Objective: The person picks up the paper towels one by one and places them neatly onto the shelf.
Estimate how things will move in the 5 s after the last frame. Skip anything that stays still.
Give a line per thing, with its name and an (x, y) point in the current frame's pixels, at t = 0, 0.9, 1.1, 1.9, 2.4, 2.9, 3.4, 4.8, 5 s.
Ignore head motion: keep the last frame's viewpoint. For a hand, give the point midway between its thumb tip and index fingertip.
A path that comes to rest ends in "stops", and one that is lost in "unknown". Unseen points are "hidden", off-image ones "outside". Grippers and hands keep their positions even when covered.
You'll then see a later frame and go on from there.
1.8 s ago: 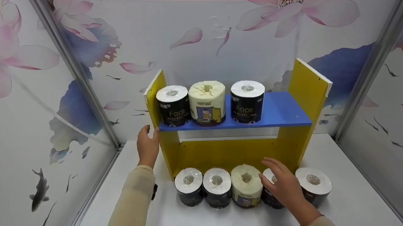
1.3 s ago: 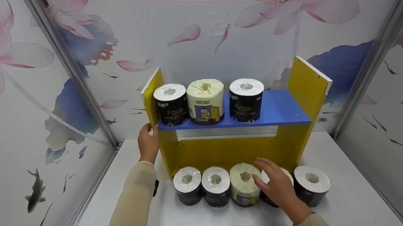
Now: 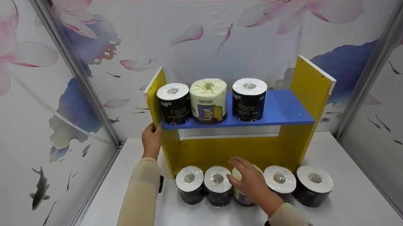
right hand: (231, 169) (208, 172) (204, 174) (192, 182) (190, 182) (191, 179) (191, 179) (189, 180) (188, 181)

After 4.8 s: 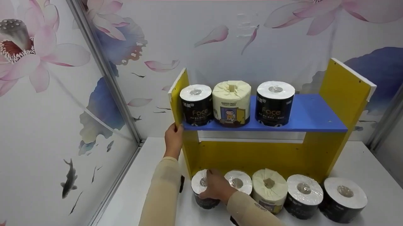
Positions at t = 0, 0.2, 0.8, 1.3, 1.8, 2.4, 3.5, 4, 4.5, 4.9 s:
black-wrapped paper roll: (205, 188) (205, 189) (202, 189) (199, 187) (198, 184) (205, 180) (221, 177) (235, 174) (249, 173) (261, 169)
right hand: (207, 183) (206, 184) (203, 183) (200, 181) (201, 178) (208, 174) (224, 171) (239, 168) (252, 166) (264, 161)

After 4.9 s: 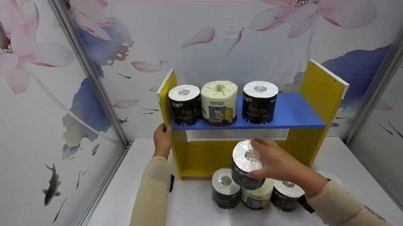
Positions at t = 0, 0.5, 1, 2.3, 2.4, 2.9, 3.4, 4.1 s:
black-wrapped paper roll: (249, 164) (259, 158) (269, 149) (299, 116) (300, 114) (301, 108) (302, 103) (300, 102)
right hand: (252, 157) (262, 150) (272, 141) (303, 108) (304, 106) (303, 101) (304, 96) (303, 94)

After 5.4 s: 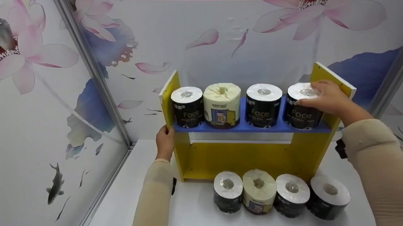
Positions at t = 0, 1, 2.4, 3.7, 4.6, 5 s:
right hand: (305, 93) (303, 90) (305, 99) (286, 135) (270, 154) (266, 158)

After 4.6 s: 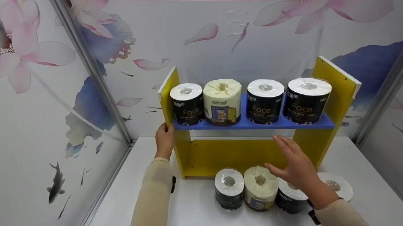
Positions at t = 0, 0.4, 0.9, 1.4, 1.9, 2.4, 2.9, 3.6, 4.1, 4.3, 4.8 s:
right hand: (272, 152) (268, 156) (263, 161) (255, 167) (246, 173) (240, 177) (234, 180) (232, 183) stops

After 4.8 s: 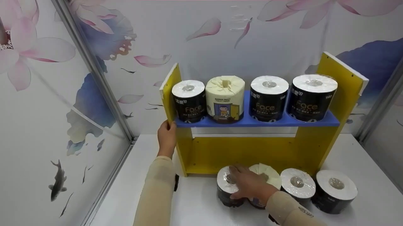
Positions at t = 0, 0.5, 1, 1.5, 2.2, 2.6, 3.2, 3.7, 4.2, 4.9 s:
black-wrapped paper roll: (231, 186) (231, 186) (230, 185) (230, 185) (230, 186) (230, 185) (227, 185) (222, 183) (218, 178) (215, 169)
right hand: (233, 181) (232, 181) (231, 181) (231, 181) (231, 182) (230, 183) (228, 181) (224, 179) (221, 174) (218, 166)

